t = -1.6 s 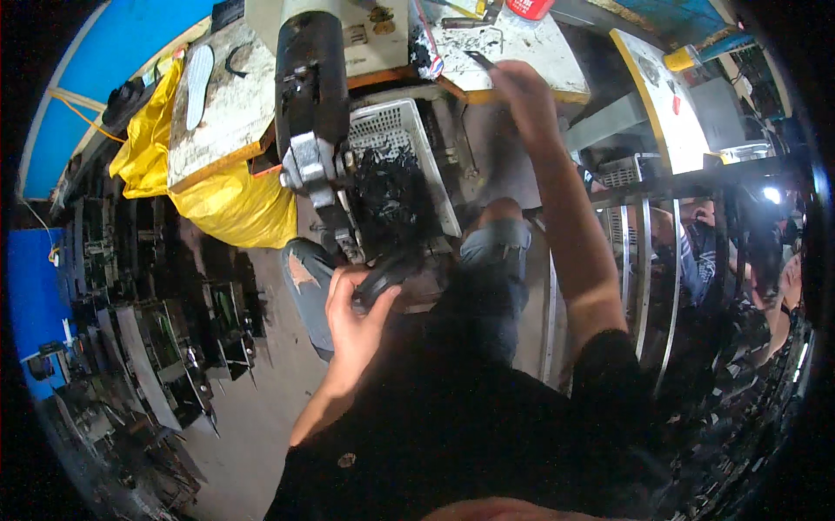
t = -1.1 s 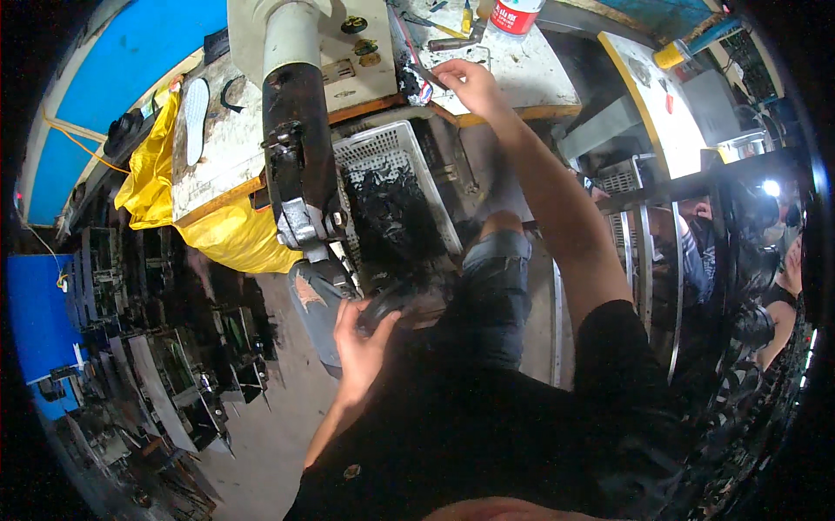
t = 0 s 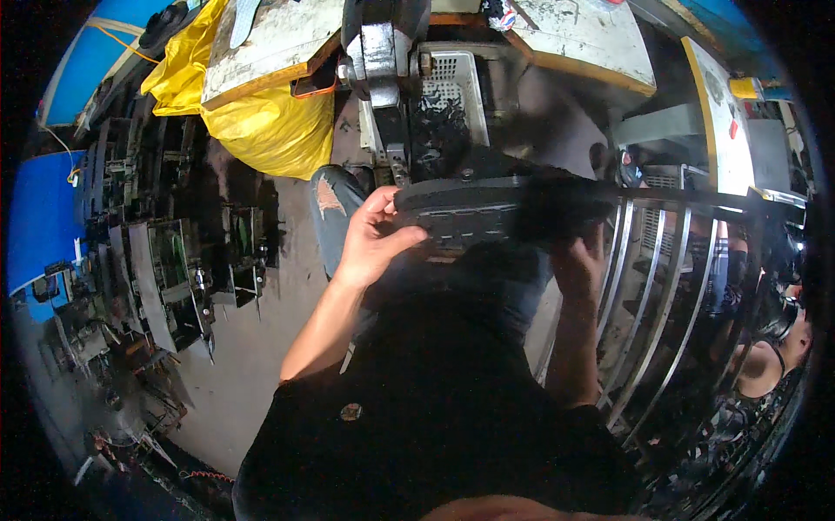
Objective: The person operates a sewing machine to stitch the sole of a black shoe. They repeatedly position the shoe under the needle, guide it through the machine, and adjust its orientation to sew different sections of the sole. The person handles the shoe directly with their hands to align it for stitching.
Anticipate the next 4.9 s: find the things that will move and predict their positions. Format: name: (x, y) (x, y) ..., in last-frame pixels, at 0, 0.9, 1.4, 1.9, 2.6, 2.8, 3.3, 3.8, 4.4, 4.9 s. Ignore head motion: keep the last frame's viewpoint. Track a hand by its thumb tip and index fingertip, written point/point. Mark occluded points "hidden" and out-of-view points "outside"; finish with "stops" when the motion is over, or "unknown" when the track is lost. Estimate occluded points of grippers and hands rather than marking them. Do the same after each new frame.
black strapped sandal: (502, 202) (451, 229) (494, 208) (521, 210) (521, 212) (509, 203) (440, 183) (380, 168) (395, 181) (435, 177)
left hand: (423, 242)/(411, 194) (422, 255)/(408, 221) (425, 246)/(401, 196) (442, 249)/(423, 185) (429, 246)/(408, 181) (417, 227)/(388, 170) (349, 214)/(320, 168) (313, 193)/(299, 152) (407, 206)/(396, 166) (419, 216)/(406, 181)
right hand: (580, 235)/(583, 199) (494, 258)/(484, 212) (579, 243)/(593, 192) (603, 231)/(621, 208) (624, 239)/(631, 217) (619, 243)/(623, 205) (547, 202)/(545, 161) (471, 197)/(478, 156) (432, 200)/(436, 164) (449, 208)/(474, 144)

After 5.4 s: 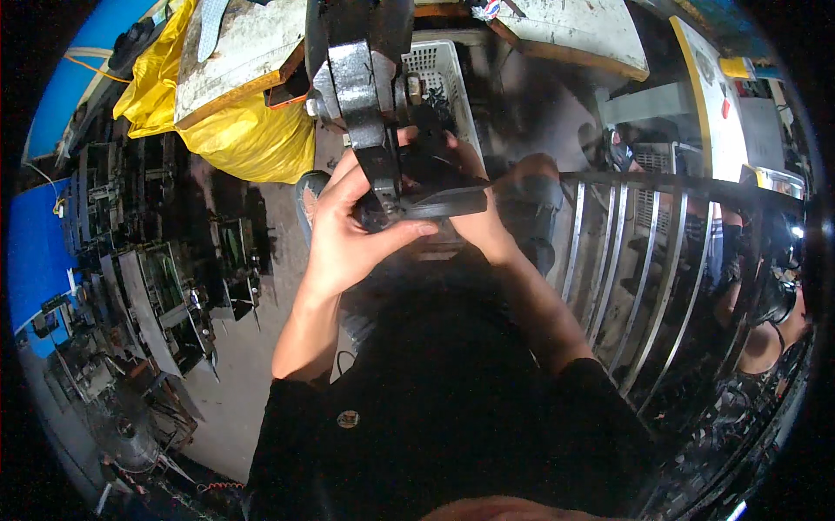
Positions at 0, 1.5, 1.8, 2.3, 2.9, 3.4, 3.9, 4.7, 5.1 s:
black strapped sandal: (427, 185) (415, 190) (407, 194) (402, 201) (457, 183) (498, 176) (444, 199) (394, 198) (415, 207)
left hand: (433, 231)/(413, 180) (386, 219)/(363, 163) (376, 221)/(364, 174) (403, 225)/(387, 192) (410, 228)/(386, 182) (396, 218)/(398, 171) (337, 214)/(347, 172) (361, 230)/(335, 161) (395, 231)/(386, 193)
right hand: (423, 192)/(440, 140) (431, 208)/(454, 173) (426, 211)/(440, 176) (438, 214)/(433, 174) (509, 201)/(532, 138) (606, 197)/(619, 145) (542, 237)/(558, 183) (434, 231)/(441, 179) (439, 234)/(457, 146)

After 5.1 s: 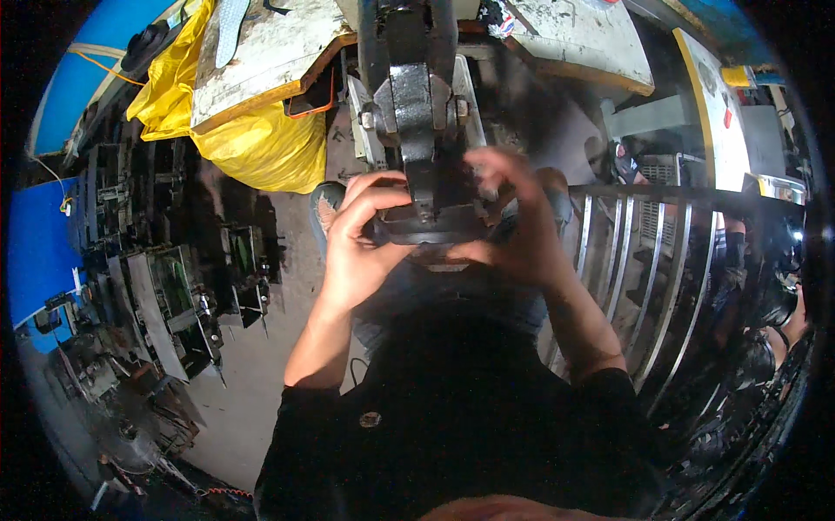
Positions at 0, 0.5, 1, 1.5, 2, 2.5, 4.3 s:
black strapped sandal: (437, 219) (481, 205) (494, 184) (490, 195) (505, 211) (524, 233) hidden
left hand: (416, 241)/(410, 204) (440, 241)/(419, 193) (420, 244)/(405, 190) (436, 269)/(433, 220) (434, 287)/(432, 233) (427, 281)/(440, 231) (471, 231)/(477, 204)
right hand: (459, 244)/(478, 161) (531, 214)/(542, 170) (583, 201)/(599, 160) (560, 176)/(577, 131) (580, 189)/(578, 151) (605, 231)/(617, 167) (703, 473)/(725, 469)

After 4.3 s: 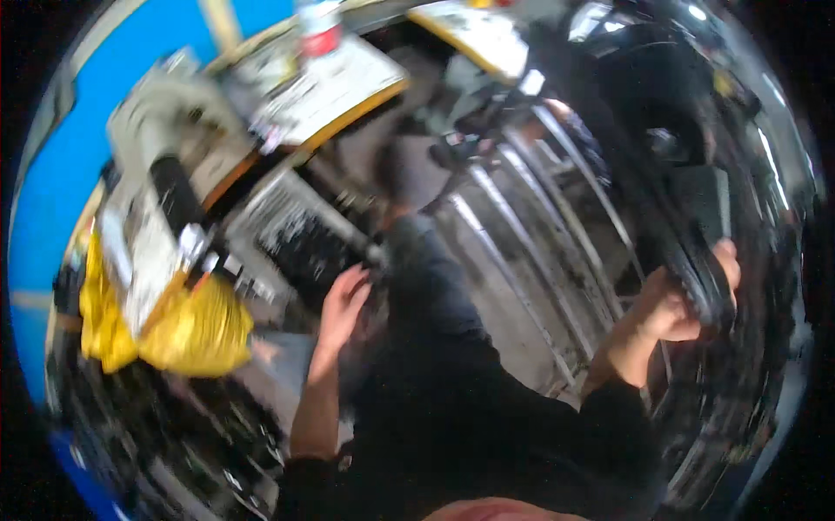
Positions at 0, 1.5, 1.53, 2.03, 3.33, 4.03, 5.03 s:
black strapped sandal: (652, 176) (336, 243) (336, 244) (284, 286) (293, 291) (331, 281) (334, 251)
left hand: (366, 289)/(359, 267) (289, 317)/(266, 298) (285, 321)/(263, 302) (250, 348)/(222, 334) (308, 305)/(289, 288) (316, 312)/(287, 282) (291, 313)/(288, 288)
right hand: (686, 283)/(712, 252) (408, 211)/(396, 152) (405, 212)/(394, 157) (355, 252)/(340, 220) (314, 295)/(294, 263) (382, 295)/(369, 251) (420, 225)/(396, 183)

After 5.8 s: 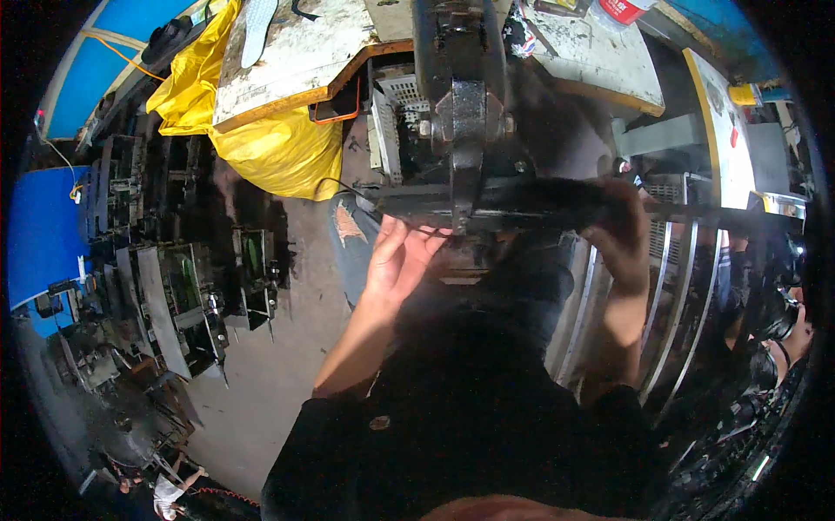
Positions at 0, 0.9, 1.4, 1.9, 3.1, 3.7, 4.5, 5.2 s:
black strapped sandal: (496, 198) (550, 224) (539, 215) (497, 206) (465, 213) (465, 219) (522, 193) (460, 206)
left hand: (398, 224)/(410, 193) (435, 231)/(427, 197) (415, 228)/(423, 202) (391, 233)/(397, 203) (442, 243)/(439, 190) (455, 252)/(431, 202) (464, 241)/(439, 196) (445, 239)/(434, 218)
right hand: (580, 239)/(595, 184) (637, 268)/(644, 213) (615, 262)/(631, 206) (584, 248)/(606, 187) (475, 246)/(484, 188) (492, 256)/(506, 206) (612, 223)/(623, 178) (479, 234)/(489, 216)

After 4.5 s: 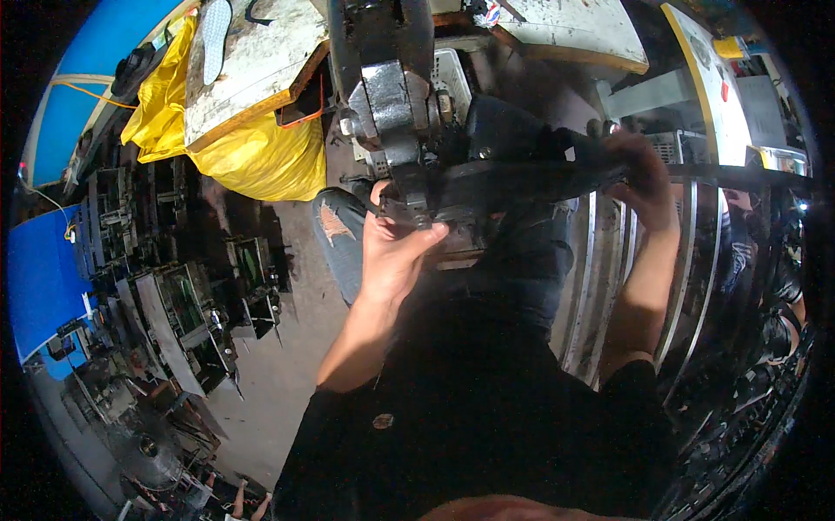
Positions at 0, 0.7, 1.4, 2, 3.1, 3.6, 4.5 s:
black strapped sandal: (502, 172) (438, 192) (465, 188) (496, 182) (548, 217) (547, 220) (437, 210)
left hand: (445, 230)/(413, 186) (428, 228)/(412, 209) (431, 226)/(408, 201) (441, 234)/(412, 193) (453, 262)/(424, 198) (449, 265)/(422, 206) (337, 246)/(299, 200)
right hand: (605, 193)/(612, 145) (460, 220)/(469, 200) (548, 171)/(554, 142) (579, 190)/(591, 153) (636, 239)/(644, 189) (646, 241)/(653, 174) (536, 225)/(527, 179)

